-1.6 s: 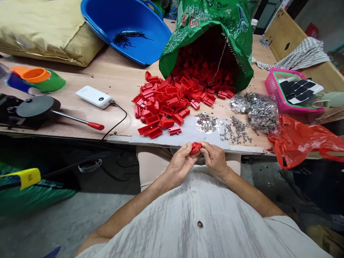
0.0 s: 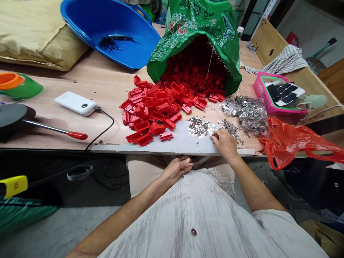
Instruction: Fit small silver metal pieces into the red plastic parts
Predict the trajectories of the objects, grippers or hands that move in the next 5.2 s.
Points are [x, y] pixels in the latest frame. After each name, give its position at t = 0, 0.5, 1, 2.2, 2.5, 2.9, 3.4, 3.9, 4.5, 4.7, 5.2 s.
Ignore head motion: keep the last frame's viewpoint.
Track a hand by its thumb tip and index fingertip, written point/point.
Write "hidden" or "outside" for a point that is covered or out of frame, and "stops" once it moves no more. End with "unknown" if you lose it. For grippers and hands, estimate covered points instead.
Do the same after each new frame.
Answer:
red plastic part: [167, 136] [167, 136] [180, 147] [187, 157] [189, 163] [193, 151] [193, 158] [188, 156] [186, 153] [186, 150] [187, 150]
small yellow-handled tool: [216, 145] [221, 136] [206, 144] [206, 144] [201, 149] [208, 147] [208, 155] [207, 149] [206, 143] [206, 141] [202, 146]
left hand: [192, 160]/[190, 159] [169, 140]/[170, 133] [179, 144]/[180, 135] [186, 151]/[185, 149] [190, 155]/[190, 154] [192, 152]/[193, 147] [195, 164]/[196, 156] [185, 158]/[189, 148] [184, 153]/[186, 140] [185, 150]/[186, 138] [187, 149]/[189, 137]
right hand: [212, 136]/[213, 137] [216, 135]/[216, 135] [200, 145]/[198, 146] [197, 147]/[195, 147] [192, 156]/[197, 154] [197, 150]/[200, 148] [198, 159]/[198, 153] [210, 136]/[207, 134] [209, 131]/[207, 131] [201, 142]/[200, 143] [197, 153]/[192, 156]

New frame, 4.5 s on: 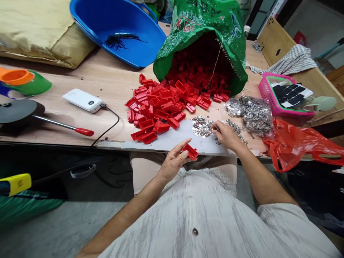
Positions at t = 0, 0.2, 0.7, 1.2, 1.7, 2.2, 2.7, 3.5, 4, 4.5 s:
red plastic part: [190, 152] [190, 149] [191, 149] [192, 150] [185, 145] [186, 145] [186, 144] [189, 153] [190, 154] [186, 161]
small yellow-handled tool: [210, 143] [210, 140] [206, 145] [203, 150] [203, 148] [198, 149] hidden hidden hidden hidden
left hand: [188, 152]/[190, 139] [189, 149]/[190, 137] [191, 148]/[194, 136] [193, 150]/[196, 139] [190, 150]/[188, 141] [191, 150]/[192, 141] [191, 150]/[192, 143] [187, 145]/[188, 150] [188, 146]/[188, 151] [190, 159]/[188, 160]
right hand: [213, 131]/[211, 131] [205, 142]/[204, 142] [201, 152]/[196, 155] [200, 155]/[198, 150] [201, 151]/[196, 146] [197, 150]/[192, 148] [194, 151]/[191, 151] [198, 153]/[189, 147] [197, 154]/[190, 150] [223, 141]/[221, 141]

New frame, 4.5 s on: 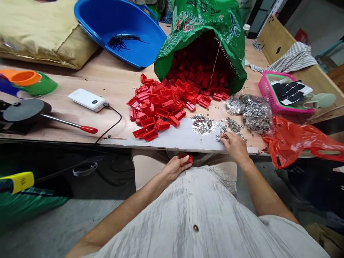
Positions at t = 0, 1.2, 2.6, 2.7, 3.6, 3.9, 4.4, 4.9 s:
red plastic part: [163, 125] [181, 138] [190, 151] [190, 150] [193, 153] [193, 156] [189, 150] [187, 147]
small yellow-handled tool: hidden [210, 140] [203, 148] [202, 148] [206, 148] [207, 150] hidden hidden
left hand: [190, 156]/[188, 157] [178, 138]/[178, 138] [196, 154]/[195, 145] [196, 155]/[195, 145] [197, 157]/[196, 148] [198, 161]/[196, 151] [189, 154]/[187, 146] [189, 151]/[186, 143]
right hand: [222, 139]/[221, 138] [202, 140]/[202, 140] [199, 148]/[194, 149] [199, 148]/[193, 149] [196, 150]/[201, 148] [199, 154]/[203, 152] [218, 132]/[216, 131] [215, 128]/[215, 129]

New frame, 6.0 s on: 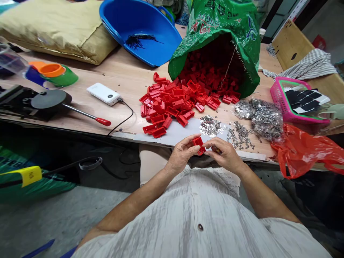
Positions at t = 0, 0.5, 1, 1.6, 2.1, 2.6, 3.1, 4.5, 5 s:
red plastic part: [199, 145] [193, 141] [194, 142] [194, 140] [194, 141] [193, 139] [192, 139] [194, 143] [192, 144]
left hand: [200, 147]/[200, 135] [198, 147]/[198, 139] [198, 148]/[201, 139] [198, 148]/[200, 140] [195, 148]/[202, 139] [196, 145]/[197, 138] [196, 145]/[197, 138] [197, 150]/[200, 143] [198, 149]/[197, 141]

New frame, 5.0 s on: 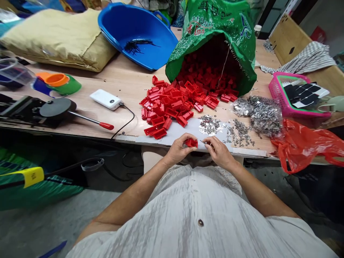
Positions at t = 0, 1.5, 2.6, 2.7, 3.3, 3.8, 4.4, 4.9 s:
red plastic part: [182, 121] [182, 121] [194, 143] [196, 144] [196, 146] [198, 150] [200, 154] [199, 158]
small yellow-handled tool: [209, 144] hidden [218, 143] [216, 143] [218, 148] [211, 149] [216, 149] [213, 154]
left hand: [198, 148]/[196, 140] [198, 158]/[195, 155] [197, 142]/[197, 135] [200, 146]/[199, 136] [203, 152]/[195, 143] [204, 153]/[204, 144] [206, 157]/[206, 148] [205, 165]/[204, 155]
right hand: [206, 145]/[202, 143] [227, 143]/[227, 142] [211, 144]/[210, 143] [210, 144]/[207, 143] [211, 148]/[208, 147] [207, 149]/[201, 149] [205, 150]/[208, 150] [205, 158]/[208, 154]

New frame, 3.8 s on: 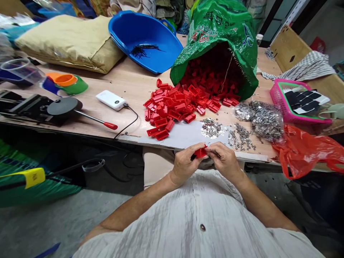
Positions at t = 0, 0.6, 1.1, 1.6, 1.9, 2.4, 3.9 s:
red plastic part: [200, 153] [202, 156] [201, 161] [197, 154] [196, 152] [195, 148] [194, 144]
small yellow-handled tool: [213, 152] [218, 152] [214, 157] hidden hidden hidden [210, 144]
left hand: [206, 156]/[206, 146] [208, 160]/[208, 151] [206, 168]/[206, 158] [201, 160]/[198, 150] [201, 158]/[198, 149] [200, 154]/[197, 145] [199, 150]/[196, 141]
right hand: [209, 152]/[203, 152] [207, 152]/[210, 152] [207, 160]/[210, 156] [215, 138]/[213, 137] [211, 136]/[211, 137] [214, 134]/[212, 134] [204, 146]/[202, 142]

